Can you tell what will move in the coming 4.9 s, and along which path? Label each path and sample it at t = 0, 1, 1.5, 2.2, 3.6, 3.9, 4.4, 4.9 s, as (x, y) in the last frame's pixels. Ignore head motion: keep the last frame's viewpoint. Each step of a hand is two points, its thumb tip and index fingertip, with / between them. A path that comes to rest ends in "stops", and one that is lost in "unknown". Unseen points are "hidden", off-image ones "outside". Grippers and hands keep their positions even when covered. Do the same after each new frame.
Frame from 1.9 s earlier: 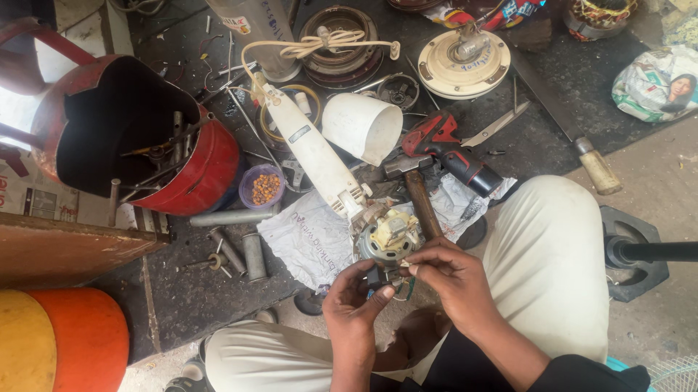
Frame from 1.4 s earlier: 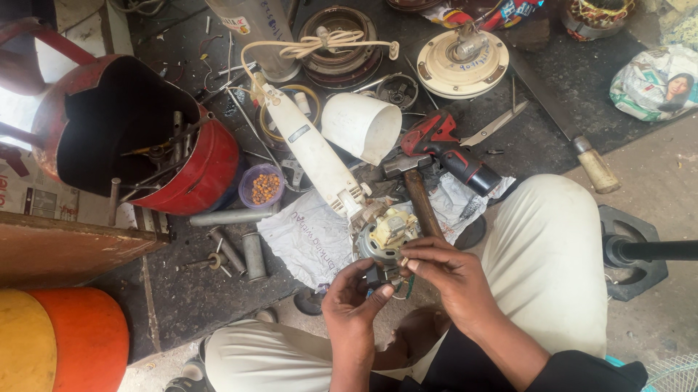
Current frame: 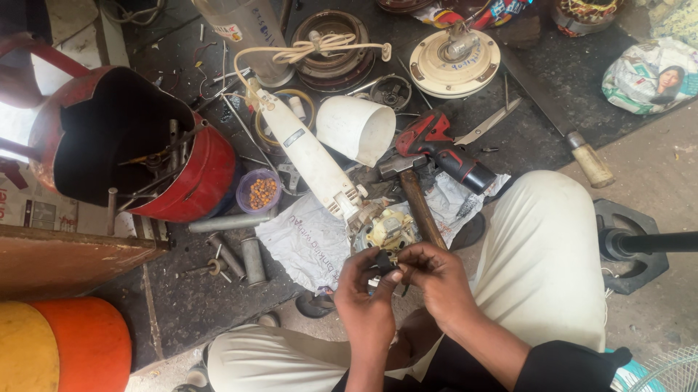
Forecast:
small black capacitor: (384, 262) (385, 277) (379, 264) (378, 248) (371, 245) stops
left hand: (399, 274)/(379, 250) (398, 293)/(380, 265) (388, 278)/(366, 250) (387, 262)/(368, 238) (381, 260)/(363, 233) stops
right hand: (400, 271)/(399, 260) (406, 280)/(398, 274) (397, 269)/(387, 258) (401, 263)/(390, 241) (388, 262)/(386, 246) (393, 259)/(389, 243) (392, 263)/(391, 247) (386, 258)/(387, 245)

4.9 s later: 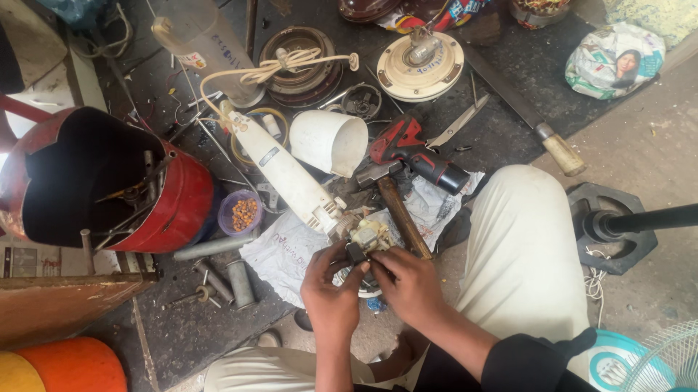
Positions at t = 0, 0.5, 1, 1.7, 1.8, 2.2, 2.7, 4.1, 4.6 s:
red and black cordless drill: (412, 152) (412, 152) (412, 152) (412, 152) (412, 152) (407, 150) (453, 137) (457, 341) (459, 338)
left hand: (365, 267)/(347, 241) (366, 269)/(346, 250) (365, 269)/(347, 239) (366, 264)/(345, 242) (364, 266)/(345, 243) (365, 270)/(342, 250) (363, 271)/(346, 261) (364, 265)/(347, 239) (364, 264)/(346, 241)
right hand: (374, 266)/(373, 253) (374, 264)/(375, 251) (370, 265)/(371, 253) (376, 271)/(370, 253) (381, 263)/(376, 250) (403, 178)/(415, 120) (441, 160)/(450, 113) (483, 372)/(474, 345) (475, 361)/(457, 330)

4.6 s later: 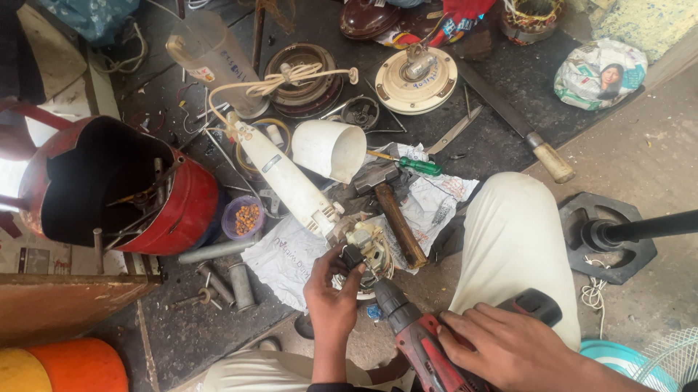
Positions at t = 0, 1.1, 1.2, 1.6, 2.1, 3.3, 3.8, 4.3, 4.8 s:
red and black cordless drill: (453, 340) (451, 326) (450, 326) (448, 324) (448, 325) (449, 325) (436, 327) stops
small black capacitor: (351, 256) (345, 250) (345, 249) (342, 252) (342, 255) hidden hidden (326, 268) (326, 268)
left hand: (362, 269)/(344, 246) (355, 263)/(341, 244) (355, 261)/(341, 242) (353, 265)/(337, 245) (354, 268)/(340, 241) (369, 249)/(367, 220) (326, 258)/(333, 244) (351, 300)/(335, 294) (359, 306)/(348, 288)
right hand: (470, 363)/(451, 332) (458, 341)/(446, 327) (459, 341)/(445, 326) (456, 333)/(440, 317) (459, 334)/(432, 313) (445, 353)/(408, 353) (430, 348)/(395, 347) (438, 347)/(395, 344) (439, 345)/(396, 342)

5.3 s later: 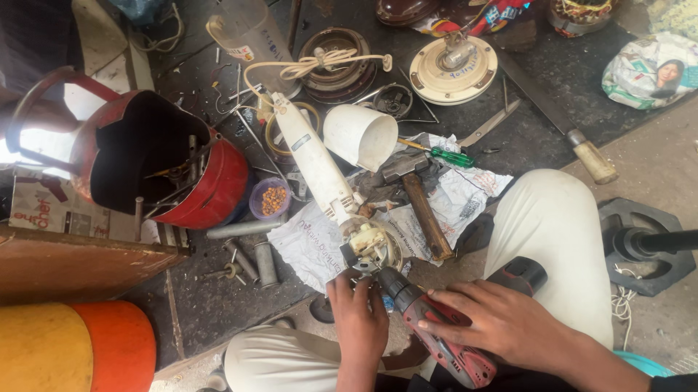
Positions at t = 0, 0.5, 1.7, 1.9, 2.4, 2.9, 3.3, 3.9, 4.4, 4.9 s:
red and black cordless drill: (460, 317) (462, 315) (461, 316) (460, 316) (459, 315) (458, 315) (458, 315) (458, 315) (455, 321) (457, 331)
left hand: (372, 290)/(369, 277) (349, 272)/(343, 278) (365, 258)/(363, 240) (362, 256)/(360, 239) (356, 253)/(352, 236) (354, 242)/(347, 230) (360, 249)/(355, 234) (360, 248)/(360, 235) (331, 235)/(333, 231) (317, 234)/(321, 230)
right hand: (465, 336)/(419, 322) (469, 339)/(423, 315) (467, 336)/(422, 312) (470, 336)/(423, 313) (469, 330)/(422, 311) (469, 332)/(422, 310) (470, 331)/(423, 311) (470, 333)/(422, 310) (460, 333)/(436, 303) (457, 347)/(442, 310)

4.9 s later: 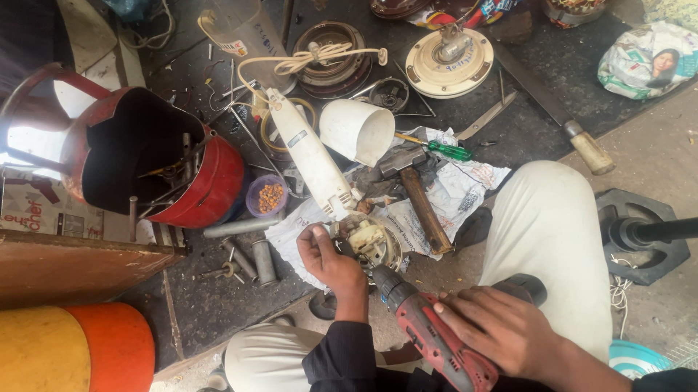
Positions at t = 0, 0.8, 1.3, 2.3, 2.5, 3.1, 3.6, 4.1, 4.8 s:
small black capacitor: (347, 248) (354, 243) (356, 234) (350, 249) hidden hidden hidden hidden hidden
left hand: (315, 230)/(319, 227) (319, 222)/(325, 220) (319, 212)/(324, 208) (347, 232)/(342, 224) (350, 234)/(344, 225) (355, 235)/(359, 227) (356, 228)/(358, 221) (353, 233)/(361, 229) (357, 247)/(360, 222)
right hand: (458, 340)/(442, 304) (461, 348)/(443, 309) (446, 339)/(411, 319) stops

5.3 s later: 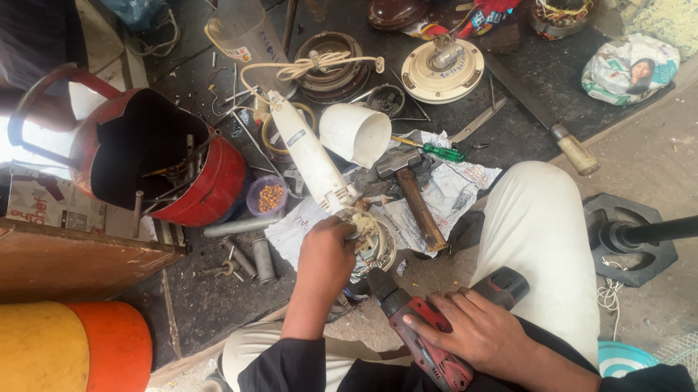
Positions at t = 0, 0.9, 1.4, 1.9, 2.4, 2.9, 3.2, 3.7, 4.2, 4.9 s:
left hand: (355, 241)/(354, 230) (348, 241)/(354, 228) (351, 243)/(352, 234) (358, 241)/(363, 215) (363, 243)/(370, 224) (361, 241)/(358, 224) (359, 241)/(358, 227) (359, 240)/(358, 229) (353, 240)/(352, 222) (354, 239)/(352, 224)
right hand: (443, 334)/(410, 312) (446, 329)/(415, 305) (449, 329)/(417, 305) (451, 329)/(418, 307) (451, 330)/(418, 310) (450, 332)/(416, 309) (450, 330)/(416, 309) (448, 328)/(415, 306) (450, 322)/(448, 309) (432, 343)/(414, 303)

